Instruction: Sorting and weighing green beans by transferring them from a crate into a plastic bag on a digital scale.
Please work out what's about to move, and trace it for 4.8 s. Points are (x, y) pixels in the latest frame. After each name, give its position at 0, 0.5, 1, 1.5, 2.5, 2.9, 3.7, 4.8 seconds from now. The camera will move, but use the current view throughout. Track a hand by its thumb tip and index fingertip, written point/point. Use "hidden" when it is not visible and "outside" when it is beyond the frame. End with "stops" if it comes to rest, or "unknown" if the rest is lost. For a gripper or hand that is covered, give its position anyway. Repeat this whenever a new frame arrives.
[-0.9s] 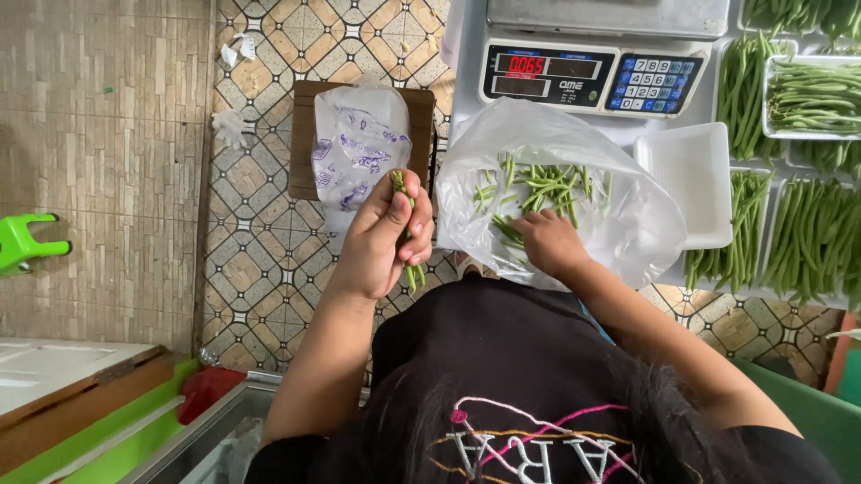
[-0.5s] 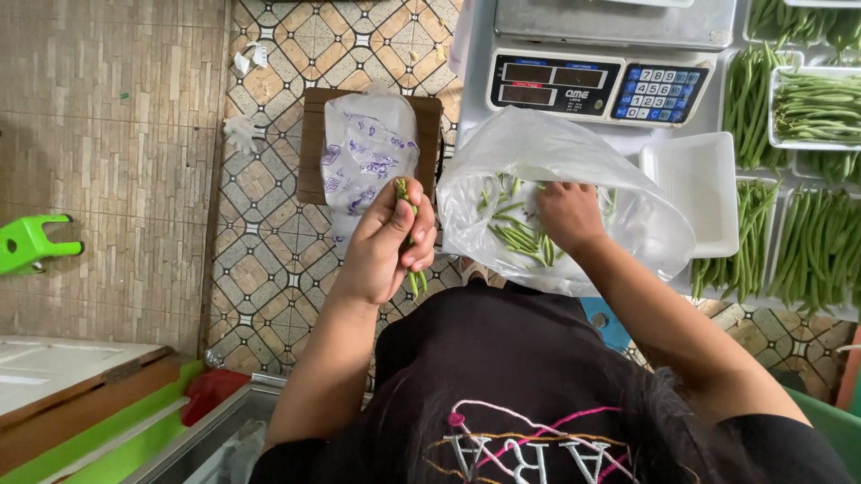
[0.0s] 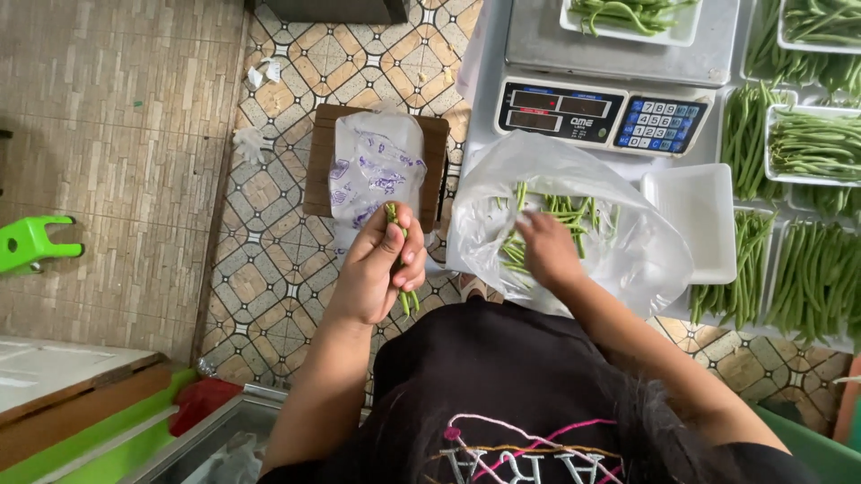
small bunch of green beans: (400, 258) (416, 254) (420, 254) (427, 267) (482, 261) (498, 245) (416, 238) (481, 251)
single long green bean: hidden hidden hidden hidden (567, 216) (591, 254) (566, 246) (553, 239)
left hand: (395, 221)/(408, 225) (414, 218)/(426, 220) (419, 219)/(430, 221) (428, 230)/(439, 228) (491, 224)/(504, 223) (502, 204)/(523, 198) (412, 201)/(423, 204) (481, 210)/(493, 217)
right hand: (534, 243)/(518, 228) (512, 258)/(482, 226) (574, 235)/(562, 211) (541, 207)/(542, 203) (572, 219)/(573, 213) (594, 262)/(599, 251) (562, 251)/(564, 243) (582, 280)/(576, 271)

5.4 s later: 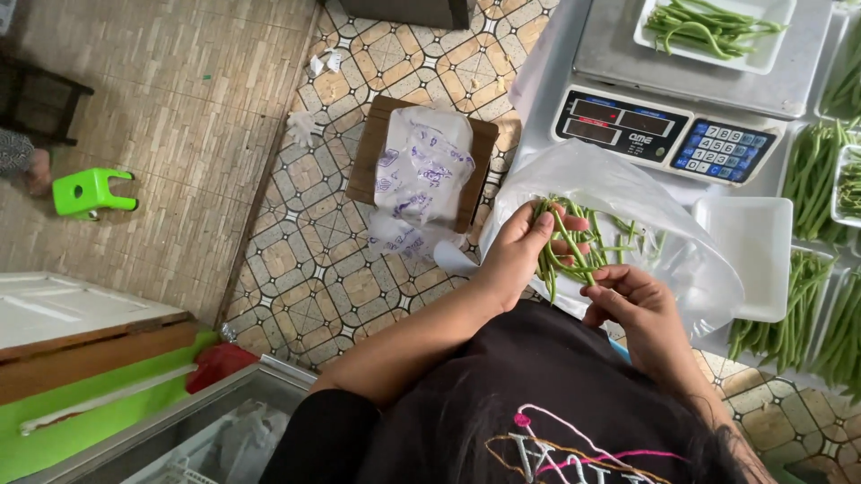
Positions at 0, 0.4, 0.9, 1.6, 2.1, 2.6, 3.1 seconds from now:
small bunch of green beans: (548, 247) (541, 251) (516, 243) (487, 246) (498, 247) stops
single long green bean: (574, 249) (555, 255) (520, 247) (491, 252) (501, 256) stops
left hand: (549, 212)/(564, 213) (535, 221)/(549, 217) (508, 206)/(520, 207) (471, 207)/(482, 208) (488, 205)/(498, 208) stops
right hand: (590, 291)/(593, 279) (562, 293)/(569, 283) (616, 263)/(620, 263) (594, 251)/(602, 243) (568, 270)/(569, 253) (584, 254)/(579, 215) (594, 230)/(585, 212)

